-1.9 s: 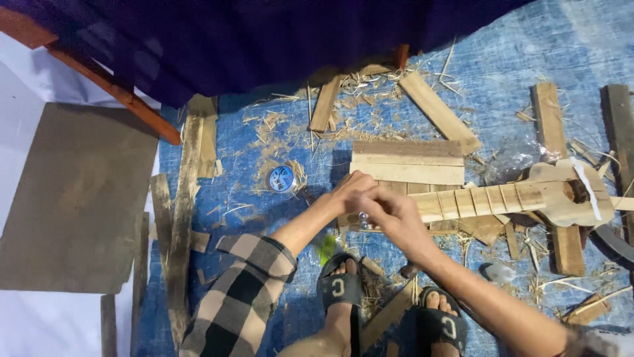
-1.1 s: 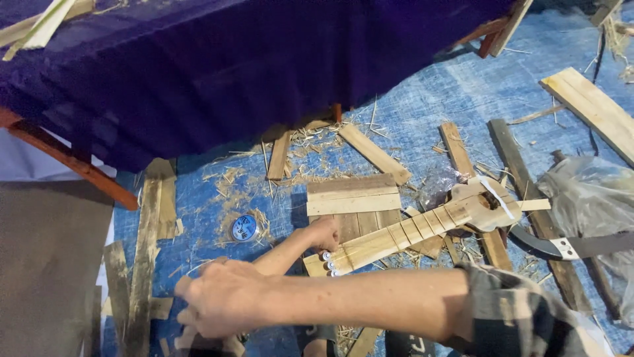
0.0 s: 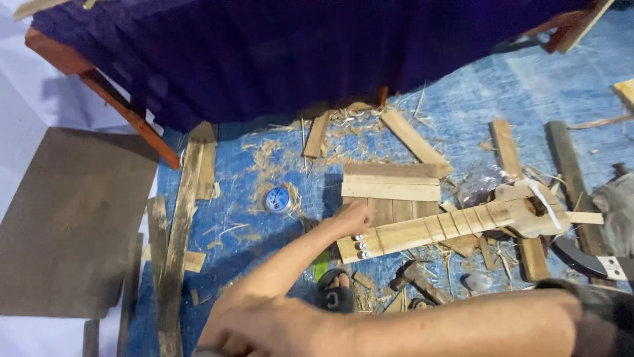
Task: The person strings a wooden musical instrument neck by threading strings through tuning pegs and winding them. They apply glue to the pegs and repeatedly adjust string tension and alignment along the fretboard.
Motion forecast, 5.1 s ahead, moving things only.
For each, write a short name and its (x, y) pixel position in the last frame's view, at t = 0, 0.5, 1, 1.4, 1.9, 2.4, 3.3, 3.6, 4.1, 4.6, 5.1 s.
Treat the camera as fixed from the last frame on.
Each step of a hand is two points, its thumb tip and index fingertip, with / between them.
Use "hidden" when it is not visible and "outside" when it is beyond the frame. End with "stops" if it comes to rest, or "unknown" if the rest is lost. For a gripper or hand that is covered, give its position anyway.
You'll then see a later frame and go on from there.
small wooden guitar: (474, 220) (474, 220) (474, 220) (474, 220) (471, 224) (471, 214) (470, 206) stops
left hand: (365, 224)/(359, 228) (361, 234)/(356, 235) (362, 233)/(362, 236) (366, 228)/(365, 232) (346, 227)/(340, 234) (343, 228)/(346, 227) (343, 209)/(344, 210) (351, 206)/(346, 211) (360, 212)/(350, 202) (363, 216)/(365, 217) (365, 215)/(368, 218)
right hand: outside/(218, 349) (385, 216)/(376, 204) (371, 233)/(373, 233) (377, 231)/(379, 232) (379, 234)/(377, 233) (385, 223)/(383, 222) (381, 219)/(384, 219) (382, 219)/(385, 219) (382, 221)/(385, 222) (384, 220)/(387, 220) (399, 222)/(400, 224)

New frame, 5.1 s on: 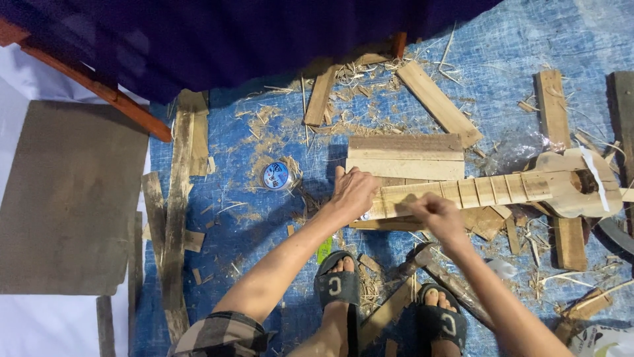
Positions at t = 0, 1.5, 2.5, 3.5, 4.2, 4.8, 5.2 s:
thin clear string: hidden (432, 181) (411, 181) (388, 199) (375, 187) (379, 188) (382, 190)
left hand: (369, 196)/(373, 199) (367, 196)/(367, 202) (367, 196)/(366, 201) (368, 197)/(367, 202) (367, 197)/(366, 201) (383, 190)/(372, 204) (370, 192)/(364, 201)
right hand: (407, 208)/(409, 210) (417, 190)/(418, 186) (423, 202)/(423, 202) (396, 200)/(396, 191) (379, 189)/(375, 184) (390, 192)/(377, 186) (402, 188)/(388, 183)

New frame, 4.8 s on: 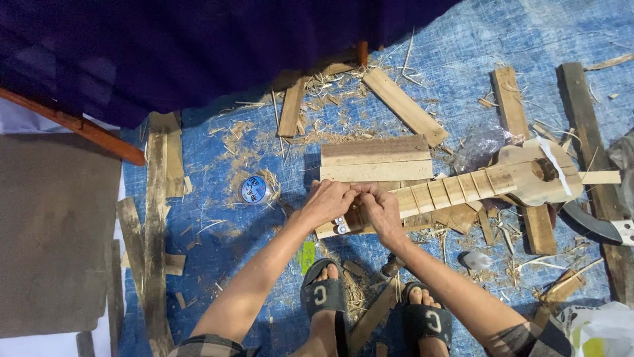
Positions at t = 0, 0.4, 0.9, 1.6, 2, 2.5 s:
thin clear string: (353, 193) (356, 194) (303, 209) (299, 207) (268, 212) (265, 215)
left hand: (356, 195)/(347, 209) (345, 197)/(341, 207) (272, 195)/(279, 198) (254, 189)/(254, 193) (196, 198)/(201, 208) (183, 215)/(187, 218)
right hand: (362, 196)/(350, 191) (373, 191)/(360, 187) (377, 217)/(368, 211) (366, 216)/(368, 211) (357, 233)/(366, 192) (367, 233)/(370, 196)

